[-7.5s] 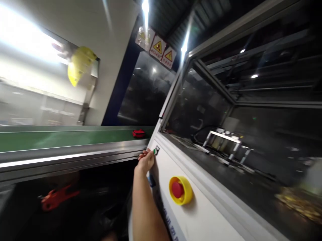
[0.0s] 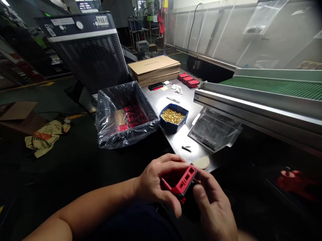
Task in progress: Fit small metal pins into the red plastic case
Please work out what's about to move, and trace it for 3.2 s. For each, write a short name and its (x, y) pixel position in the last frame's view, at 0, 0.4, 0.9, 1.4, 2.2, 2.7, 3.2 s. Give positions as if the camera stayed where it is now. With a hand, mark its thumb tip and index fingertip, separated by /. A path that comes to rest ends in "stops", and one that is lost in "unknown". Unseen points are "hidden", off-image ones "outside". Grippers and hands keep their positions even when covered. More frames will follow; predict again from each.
red and black plastic case: (180, 183) (182, 192) (181, 196) (176, 191) (168, 180) (171, 185) (174, 191)
small metal clippers: (186, 149) (186, 149) (186, 149) (186, 149) (191, 158) (192, 170) (196, 178)
left hand: (178, 229)/(190, 165) outside/(196, 174) outside/(197, 178) outside/(188, 171) (173, 227)/(176, 159) (176, 228)/(180, 165) (179, 235)/(184, 169)
right hand: (193, 184)/(191, 169) (197, 190)/(193, 176) (198, 191)/(192, 180) (194, 152)/(195, 151) (198, 156)/(190, 152) (202, 169)/(194, 170) (203, 175)/(205, 172)

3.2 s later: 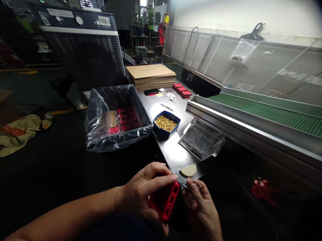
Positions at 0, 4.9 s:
red and black plastic case: (165, 199) (141, 206)
left hand: outside/(176, 178) (147, 195)/(138, 198)

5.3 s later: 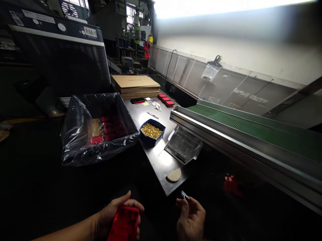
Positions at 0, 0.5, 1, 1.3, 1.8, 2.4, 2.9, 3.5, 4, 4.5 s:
red and black plastic case: (124, 225) (138, 220) (137, 219) (138, 218) (138, 226) (138, 235) (145, 231) outside (149, 231) (166, 231)
small metal clippers: (185, 196) (176, 193) (145, 202) (138, 207) (145, 207) (141, 208) (159, 223) (143, 210) outside hidden
left hand: (133, 191)/(144, 208) (132, 176)/(146, 190) (133, 173)/(148, 187) (133, 174)/(150, 189) (137, 175)/(151, 194) (138, 177)/(153, 200) (135, 176)/(155, 198) (139, 181)/(160, 208) (136, 180)/(156, 203) outside/(168, 211)
right hand: (182, 197)/(186, 195) (172, 194)/(177, 194) (145, 211)/(146, 203) (137, 214)/(138, 209) (146, 216)/(145, 209) (150, 223)/(145, 208) (159, 231)/(159, 219) (153, 237)/(150, 207) outside unknown

